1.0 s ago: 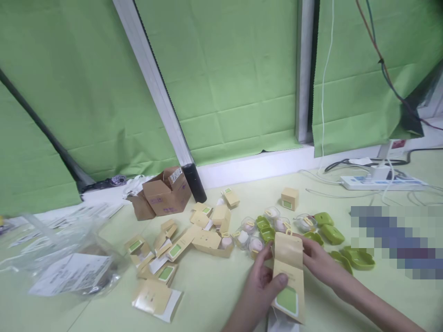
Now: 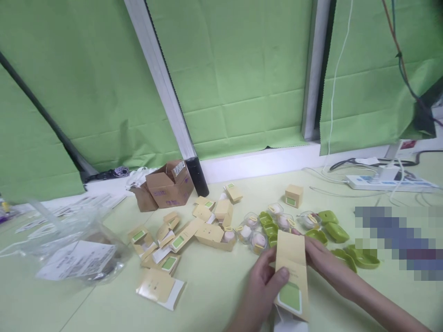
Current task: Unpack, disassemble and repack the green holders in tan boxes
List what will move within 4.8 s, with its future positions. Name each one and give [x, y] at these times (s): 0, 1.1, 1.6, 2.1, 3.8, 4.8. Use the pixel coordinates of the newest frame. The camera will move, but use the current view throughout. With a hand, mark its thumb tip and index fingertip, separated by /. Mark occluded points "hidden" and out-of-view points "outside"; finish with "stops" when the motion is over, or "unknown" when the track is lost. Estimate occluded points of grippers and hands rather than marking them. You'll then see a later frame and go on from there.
tan box with green label: [291, 279] [266, 255] [273, 259] [281, 269] [284, 273] [308, 199]
left hand: [287, 269]/[284, 248] [265, 251]/[264, 240] [273, 259]/[270, 243] [285, 293]/[273, 258] unknown
right hand: [294, 236]/[291, 249] [281, 289]/[275, 283] [282, 292]/[284, 283] [286, 261]/[282, 262] [282, 261]/[274, 256] [293, 189]/[292, 185]

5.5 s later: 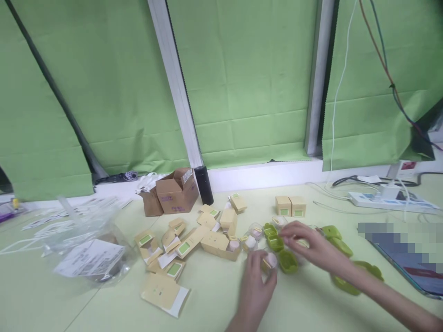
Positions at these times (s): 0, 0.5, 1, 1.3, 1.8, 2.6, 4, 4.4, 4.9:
pink egg-shaped sponge: [271, 261] [295, 278] [307, 254] [308, 250] [304, 259] [315, 262] hidden hidden hidden
clear plastic cup: [269, 264] [290, 277] [269, 259] stops
green holder shell: [287, 262] [287, 262] [287, 262] [292, 254] [259, 245] [286, 259] [289, 262] [291, 265] [295, 269]
small yellow loop: [267, 264] [293, 272] [313, 264] hidden hidden [298, 258] [292, 257] [293, 261] [293, 266]
left hand: [272, 273]/[269, 256] [283, 295]/[295, 251] [270, 269]/[269, 268] [292, 272]/[298, 260] [256, 237]/[264, 239] [287, 264]/[289, 260] [292, 267]/[290, 258] [294, 273]/[293, 265] [288, 267]/[291, 272]
right hand: [284, 238]/[277, 233] [284, 255]/[280, 263] [301, 241]/[297, 254] [302, 247]/[294, 246] [296, 257]/[297, 251] [302, 266]/[305, 258] [295, 260]/[296, 265] [295, 266]/[292, 273] [297, 265]/[296, 272]

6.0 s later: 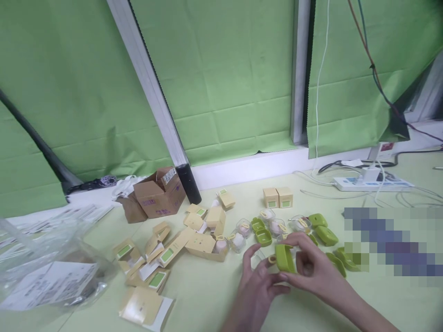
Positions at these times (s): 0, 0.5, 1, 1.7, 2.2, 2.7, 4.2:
pink egg-shaped sponge: [307, 267] [297, 238] [277, 254] [272, 278] [271, 282] [269, 286] [279, 266]
green holder shell: [284, 258] [246, 240] [269, 268] [262, 281] hidden hidden [270, 277]
small yellow loop: [272, 260] [246, 241] hidden hidden hidden hidden hidden
left hand: [269, 266]/[265, 251] [241, 241]/[249, 233] [261, 261]/[276, 262] [265, 264]/[273, 266] [264, 270]/[277, 272] [265, 272]/[275, 272] [260, 261]/[272, 257]
right hand: [281, 278]/[278, 253] [295, 228]/[278, 222] [276, 269]/[271, 245] [273, 290]/[254, 265] [275, 294]/[255, 271] [273, 294]/[253, 272] [283, 274]/[271, 261]

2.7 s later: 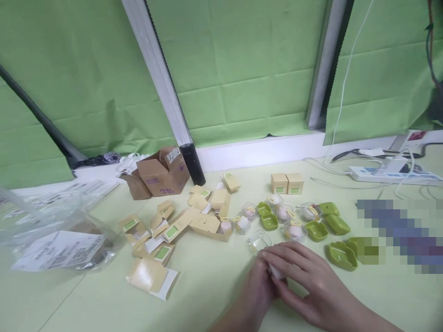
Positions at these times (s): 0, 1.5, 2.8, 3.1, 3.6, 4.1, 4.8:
pink egg-shaped sponge: [277, 270] [290, 252] [285, 266] [283, 273] [279, 276] [279, 273] [274, 257]
green holder shell: hidden [277, 262] [273, 269] [272, 268] [270, 267] [268, 267] [271, 248]
left hand: [272, 257]/[282, 256] [267, 246]/[281, 242] [273, 260]/[279, 259] [275, 264]/[279, 261] [270, 264]/[276, 265] [271, 268]/[271, 268] [282, 266]/[269, 233]
right hand: [280, 278]/[260, 256] [294, 260]/[282, 246] [286, 280]/[274, 258] [282, 279]/[266, 263] [283, 282]/[262, 268] [282, 284]/[269, 279] [288, 271]/[274, 242]

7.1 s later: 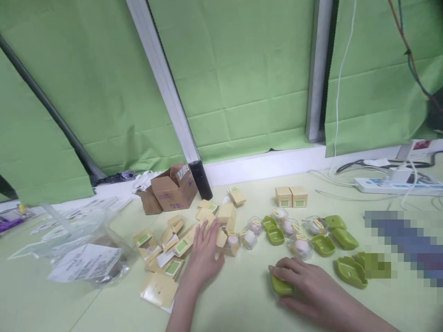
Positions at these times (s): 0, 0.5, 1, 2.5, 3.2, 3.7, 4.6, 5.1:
clear plastic cup: [282, 272] [287, 254] [299, 246] hidden hidden hidden hidden hidden
green holder shell: [282, 283] [294, 246] [301, 231] [301, 234] hidden hidden hidden hidden
small yellow loop: hidden [300, 241] [313, 232] [309, 235] hidden hidden hidden hidden
tan box with green label: [219, 239] [243, 241] [288, 279] [304, 293] [293, 281] [277, 266] [271, 252] [278, 262]
long flattened tan box: [186, 243] [188, 270] [201, 266] stops
left hand: [220, 253]/[226, 225] [225, 227]/[239, 226] [270, 249]/[284, 247] [293, 291]/[281, 261] [282, 265]/[285, 253] [269, 251]/[278, 254] [263, 249]/[266, 250] [273, 261]/[269, 251]
right hand: [289, 299]/[270, 276] [289, 256]/[286, 233] [304, 237]/[297, 223] [299, 233]/[297, 225] [296, 247]/[291, 249] [294, 258]/[284, 247] [290, 287]/[285, 282] [289, 294]/[287, 244]

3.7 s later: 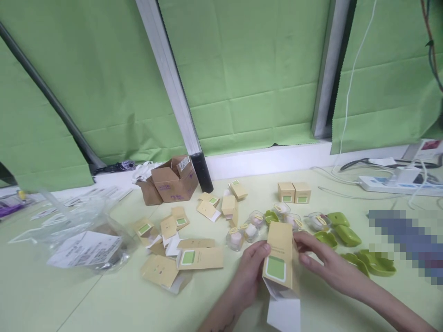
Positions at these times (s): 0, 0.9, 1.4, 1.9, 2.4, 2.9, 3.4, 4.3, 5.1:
tan box with green label: [280, 260] [274, 246] [281, 256] [291, 267] [290, 261] [291, 262] [290, 265] [317, 191] [326, 188]
left hand: [270, 245]/[280, 249] [265, 242]/[267, 244] [275, 255]/[270, 244] [284, 284]/[288, 259] [289, 286]/[274, 245] [288, 287]/[280, 245] [288, 286]/[283, 251] [242, 238]/[239, 225] [277, 265]/[288, 256]
right hand: [296, 253]/[285, 241] [290, 280]/[286, 275] [290, 288]/[290, 238] [298, 270]/[291, 267] [288, 248]/[284, 250] [286, 248]/[283, 249] [290, 259]/[285, 253] [302, 188]/[299, 181] [277, 249]/[281, 260]

